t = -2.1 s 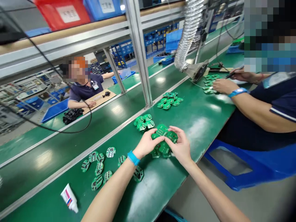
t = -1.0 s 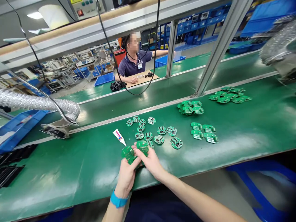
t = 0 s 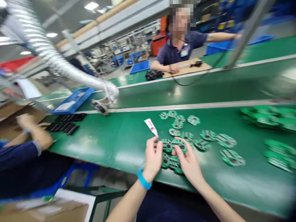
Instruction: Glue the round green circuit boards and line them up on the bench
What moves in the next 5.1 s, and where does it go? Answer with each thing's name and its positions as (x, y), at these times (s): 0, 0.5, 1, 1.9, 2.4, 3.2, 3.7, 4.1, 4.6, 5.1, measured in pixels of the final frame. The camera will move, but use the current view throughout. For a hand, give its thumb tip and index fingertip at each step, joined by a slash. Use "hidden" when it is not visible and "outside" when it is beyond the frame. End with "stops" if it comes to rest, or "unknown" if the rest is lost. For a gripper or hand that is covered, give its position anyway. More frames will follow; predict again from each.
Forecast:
panel of green circuit boards: (281, 155) (281, 155) (281, 155) (281, 155) (281, 155) (288, 152) (287, 154) outside (202, 159) (173, 142)
left hand: (161, 143)/(161, 139) (161, 137)/(161, 146) (164, 138)/(163, 145) (163, 136)/(165, 145) (167, 137)/(163, 135) (189, 154)/(189, 141) (196, 173)/(197, 171) (195, 171)/(199, 173) (199, 150)/(197, 143) (168, 145)/(166, 139)
right hand: (175, 145)/(175, 139) (172, 146)/(172, 141) (175, 144)/(173, 140) (174, 143)/(173, 147) (173, 140)/(176, 131) (275, 161)/(280, 154) (273, 160)/(280, 160) outside (222, 142)/(217, 151) (183, 142)/(182, 143)

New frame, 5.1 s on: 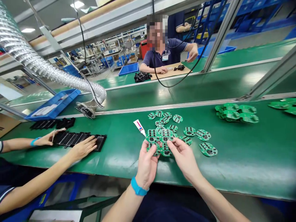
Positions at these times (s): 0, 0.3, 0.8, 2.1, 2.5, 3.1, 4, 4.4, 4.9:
panel of green circuit boards: (160, 141) (157, 157) (159, 153) (173, 160) (159, 167) hidden hidden hidden hidden
joined pair of green circuit boards: hidden hidden hidden (148, 150) (158, 154) (175, 162) (175, 158) (169, 162) (173, 163)
left hand: (155, 144)/(153, 139) (159, 151)/(154, 141) (157, 148)/(157, 145) (150, 151)/(148, 146) (162, 171)/(159, 155) (157, 157)/(157, 157) (177, 167)/(174, 147) (173, 165)/(168, 166) (169, 166)/(171, 166)
right hand: (169, 141)/(168, 142) (161, 151)/(161, 150) (157, 149)/(155, 145) (167, 154)/(171, 145) unknown

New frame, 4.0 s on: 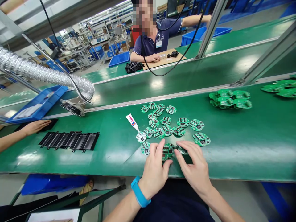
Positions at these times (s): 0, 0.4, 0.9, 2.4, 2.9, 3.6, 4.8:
white glue tube: (132, 122) (132, 122) (132, 122) (129, 121) (112, 123) (111, 124) (120, 125)
round green circuit board: (141, 137) (141, 137) (141, 137) (141, 137) (141, 137) (137, 134) (135, 135)
joined pair of green circuit boards: (167, 152) (160, 157) (165, 158) hidden hidden hidden hidden
left hand: (169, 161)/(166, 141) (164, 161)/(160, 161) (161, 161)/(163, 161) (130, 115)/(128, 122) (109, 118)/(112, 123) (109, 120)/(113, 122) (123, 124)/(124, 125)
right hand: (177, 152)/(176, 145) (166, 160)/(160, 157) (166, 157)/(165, 153) (161, 164)/(163, 164) (139, 150)/(137, 135) (135, 138)/(135, 130) (133, 138)/(135, 133)

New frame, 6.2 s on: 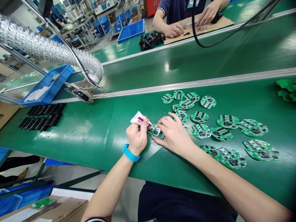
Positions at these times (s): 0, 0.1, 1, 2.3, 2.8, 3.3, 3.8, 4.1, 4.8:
white glue tube: (142, 121) (141, 120) (135, 120) (144, 122) (144, 121) (93, 120) (90, 123) (89, 124) (101, 121)
round green circuit board: (155, 131) (155, 130) (155, 130) (157, 132) (156, 132) (141, 121) (110, 105) (109, 105) (107, 104)
left hand: (146, 121)/(146, 120) (145, 121)/(145, 119) (141, 120)/(141, 119) (150, 123)/(149, 121) (149, 122)/(148, 120) (85, 119)/(90, 118) unknown
right hand: (152, 135)/(155, 129) (152, 135)/(155, 129) (153, 135)/(157, 129) (152, 135)/(157, 129) (152, 135)/(157, 129) (141, 126)/(145, 120) (110, 109)/(113, 103) (109, 109)/(111, 102) (167, 102)/(159, 94)

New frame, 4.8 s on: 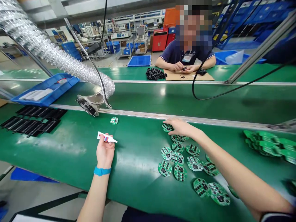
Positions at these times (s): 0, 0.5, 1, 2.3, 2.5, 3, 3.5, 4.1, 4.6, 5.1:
white glue tube: (106, 138) (107, 149) (115, 157) (116, 158) (119, 158) (121, 156) (120, 160) (124, 164) (109, 166) (92, 164)
round green circuit board: (167, 127) (136, 157) (134, 164) (134, 164) (134, 163) (135, 163) (135, 163) (135, 163) (134, 159) (123, 124)
left hand: (102, 136)/(106, 135) (110, 145)/(112, 145) (120, 155)/(121, 155) (121, 157)/(120, 154) (124, 158)/(123, 155) (126, 155)/(124, 154) (126, 158)/(124, 156) (129, 163)/(129, 159) (112, 161)/(113, 160) (91, 161)/(94, 161)
right hand: (167, 130)/(162, 122) (138, 163)/(128, 139) (137, 170)/(124, 146) (135, 168)/(125, 147) (135, 168)/(125, 146) (136, 167)/(125, 147) (135, 168)/(125, 147) (135, 169)/(125, 147) (134, 164)/(125, 142) (126, 127)/(119, 114)

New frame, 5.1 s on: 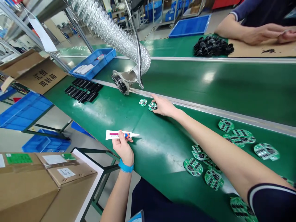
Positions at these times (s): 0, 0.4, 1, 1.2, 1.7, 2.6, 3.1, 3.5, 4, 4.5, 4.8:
white glue tube: (121, 135) (121, 134) (130, 136) (138, 137) (138, 138) (148, 140) (148, 139) (147, 139) (151, 140) stops
round green circuit board: (199, 152) (199, 152) (201, 148) (200, 149) (198, 146) (166, 152) stops
left hand: (120, 132)/(122, 133) (122, 131)/(123, 132) (131, 132)/(132, 132) (139, 135)/(140, 134) (139, 135)/(140, 136) (153, 140)/(151, 139) (153, 140)/(150, 138) (152, 140)/(149, 138) (157, 142)/(154, 140) stops
right hand: (154, 110)/(150, 95) (156, 109)/(149, 93) (205, 156)/(196, 146) (196, 152)/(192, 143) (196, 153)/(188, 139) (167, 158)/(159, 134) (167, 160)/(159, 135) (169, 161)/(160, 136) (168, 162)/(159, 135) (168, 163)/(159, 134) (169, 162)/(160, 132)

